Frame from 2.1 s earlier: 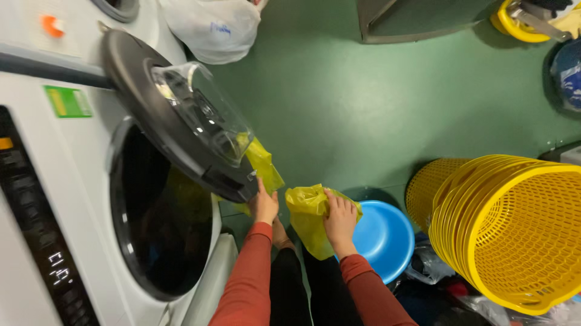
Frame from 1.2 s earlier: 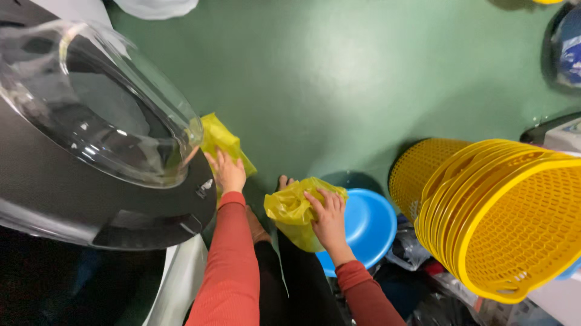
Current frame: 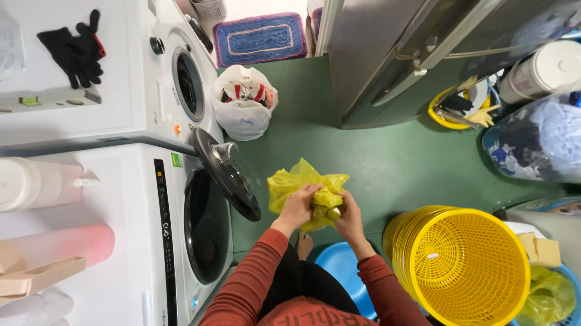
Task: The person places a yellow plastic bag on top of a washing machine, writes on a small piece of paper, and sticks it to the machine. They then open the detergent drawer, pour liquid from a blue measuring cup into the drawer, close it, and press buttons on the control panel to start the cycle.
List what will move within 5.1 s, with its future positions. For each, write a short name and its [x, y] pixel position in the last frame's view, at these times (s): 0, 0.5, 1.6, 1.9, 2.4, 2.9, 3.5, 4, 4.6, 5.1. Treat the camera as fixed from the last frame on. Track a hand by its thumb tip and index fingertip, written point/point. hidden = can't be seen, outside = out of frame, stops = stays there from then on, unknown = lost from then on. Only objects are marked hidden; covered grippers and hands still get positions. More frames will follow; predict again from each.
yellow plastic bag: [310, 194] [303, 112] outside outside outside outside stops
left hand: [314, 203]/[323, 186] [302, 126]/[297, 107] outside outside outside outside outside outside outside outside
right hand: [324, 209]/[332, 192] [319, 108]/[306, 108] outside outside outside outside outside outside outside outside

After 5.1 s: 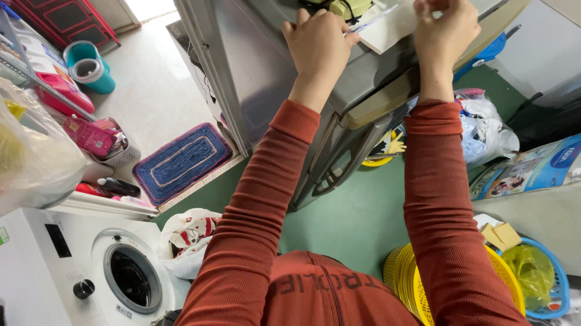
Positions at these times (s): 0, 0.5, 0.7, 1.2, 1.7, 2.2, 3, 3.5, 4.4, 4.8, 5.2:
blue and clear pen: [368, 23] [203, 159] [160, 265] outside outside outside outside outside outside outside outside
small paper note: [392, 23] [263, 179] [210, 252] outside outside outside outside outside outside stops
left hand: [359, 36]/[343, 29] [213, 192]/[218, 191] [182, 292]/[191, 285] outside outside outside outside outside outside outside outside
right hand: [422, 3]/[432, 4] [279, 168]/[282, 161] [212, 239]/[212, 234] outside outside outside outside outside outside outside outside

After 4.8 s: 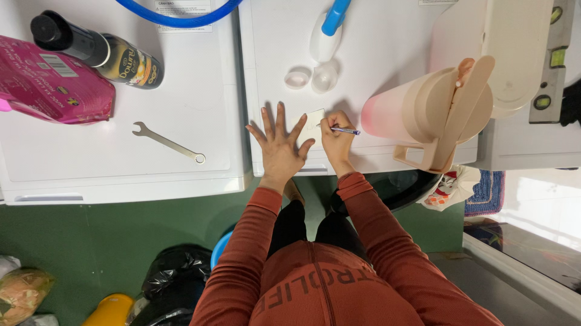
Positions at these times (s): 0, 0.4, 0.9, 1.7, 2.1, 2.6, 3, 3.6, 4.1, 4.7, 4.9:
small paper note: [311, 125] [312, 126] [313, 127] [312, 126] [313, 132] [306, 131] [322, 172] [457, 250] [487, 221] [482, 198] [479, 191]
left hand: [313, 139]/[304, 117] [314, 139]/[304, 118] [313, 140]/[304, 117] [313, 140]/[305, 116] [305, 144]/[303, 121] [308, 144]/[297, 126] [329, 180]/[309, 158] [447, 254]/[454, 243] [459, 202]/[454, 196] [461, 169]/[456, 171] [458, 169]/[455, 171]
right hand: [325, 119]/[330, 126] [329, 118]/[334, 125] [332, 116]/[335, 123] [323, 127]/[328, 133] [342, 128]/[336, 123] [311, 138]/[317, 124] [339, 173]/[340, 172] [464, 254]/[466, 251] [497, 224]/[498, 222] [491, 205]/[490, 202] [489, 196]/[490, 193]

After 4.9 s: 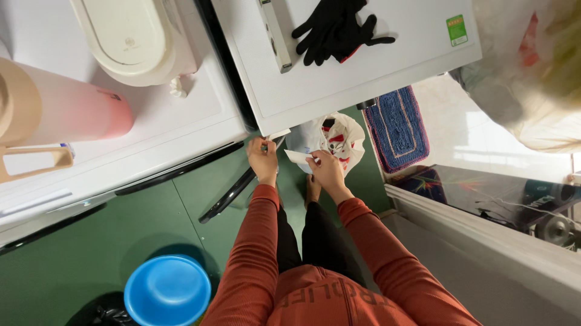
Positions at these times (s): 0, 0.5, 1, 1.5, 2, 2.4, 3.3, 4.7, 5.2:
small paper note: [299, 158] [287, 138] [294, 133] [285, 133] [286, 135] [285, 133] [283, 133] hidden hidden
small paper note: [278, 134] hidden hidden hidden hidden hidden [264, 145] [280, 139] [260, 57]
small orange magnet: hidden hidden hidden [274, 137] [282, 149] [279, 136] [280, 135] hidden hidden
silver spirit level: [273, 32] [273, 32] [273, 32] [273, 32] [273, 32] [273, 32] [273, 32] [273, 32] outside
left hand: [270, 141]/[267, 143] [275, 139]/[271, 139] [274, 136]/[275, 136] [276, 138]/[273, 140] [286, 148]/[282, 147] [278, 138]/[276, 135] [260, 151]/[257, 152] [267, 139]/[262, 149] [256, 63]/[244, 54]
right hand: [308, 159]/[312, 155] [296, 136]/[296, 133] [305, 129]/[306, 127] [286, 135]/[289, 132] [288, 133]/[289, 128] [285, 137]/[286, 129] [288, 133]/[288, 129] [302, 119]/[312, 107] [278, 56]/[292, 52]

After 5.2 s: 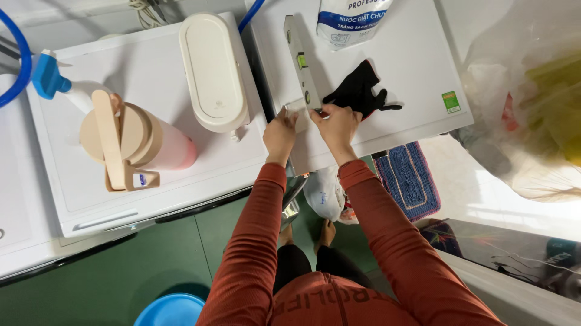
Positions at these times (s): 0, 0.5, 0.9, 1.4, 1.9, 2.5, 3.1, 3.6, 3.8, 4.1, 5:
silver spirit level: [302, 62] [302, 92] stops
round washing machine door: [290, 199] [290, 199] [290, 199] [290, 199] [290, 199] [290, 199] [290, 199] [278, 216] [291, 221] [316, 214] [361, 159]
left hand: [294, 116]/[284, 110] [287, 168]/[291, 156] [296, 223]/[298, 211] [328, 280]/[333, 259] [326, 292]/[326, 267] [323, 224]/[315, 200] [294, 215]/[276, 203] [289, 217]/[268, 210] [295, 223]/[277, 218] [321, 237]/[300, 227] [383, 214]/[373, 191]
right hand: [311, 112]/[322, 110] [329, 142]/[335, 131] [351, 220]/[363, 206] [339, 280]/[352, 265] [345, 290]/[358, 274] [358, 234]/[370, 217] [341, 217]/[344, 197] [352, 227]/[350, 209] [358, 233]/[355, 215] [349, 243]/[350, 227] [403, 149]/[380, 150]

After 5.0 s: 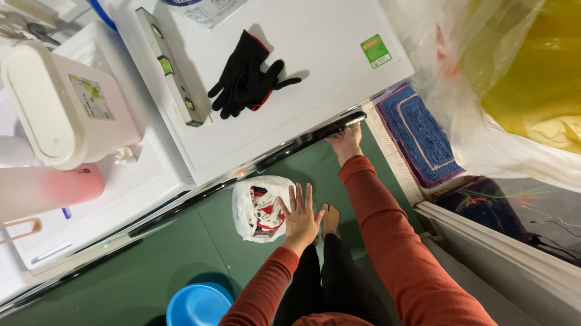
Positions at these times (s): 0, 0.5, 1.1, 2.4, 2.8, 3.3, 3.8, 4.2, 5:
white detergent drawer: hidden hidden [242, 168] [246, 200] [246, 202] [246, 202] hidden hidden hidden
left hand: [321, 208]/[306, 182] [303, 197]/[280, 179] [270, 243]/[238, 229] [251, 267]/[227, 242] [260, 269]/[231, 247] [178, 315]/[150, 311] outside outside outside
right hand: [360, 118]/[339, 123] [291, 165]/[292, 159] [246, 159]/[251, 155] [264, 207]/[270, 197] [264, 217]/[271, 212] [181, 274]/[188, 257] outside outside outside

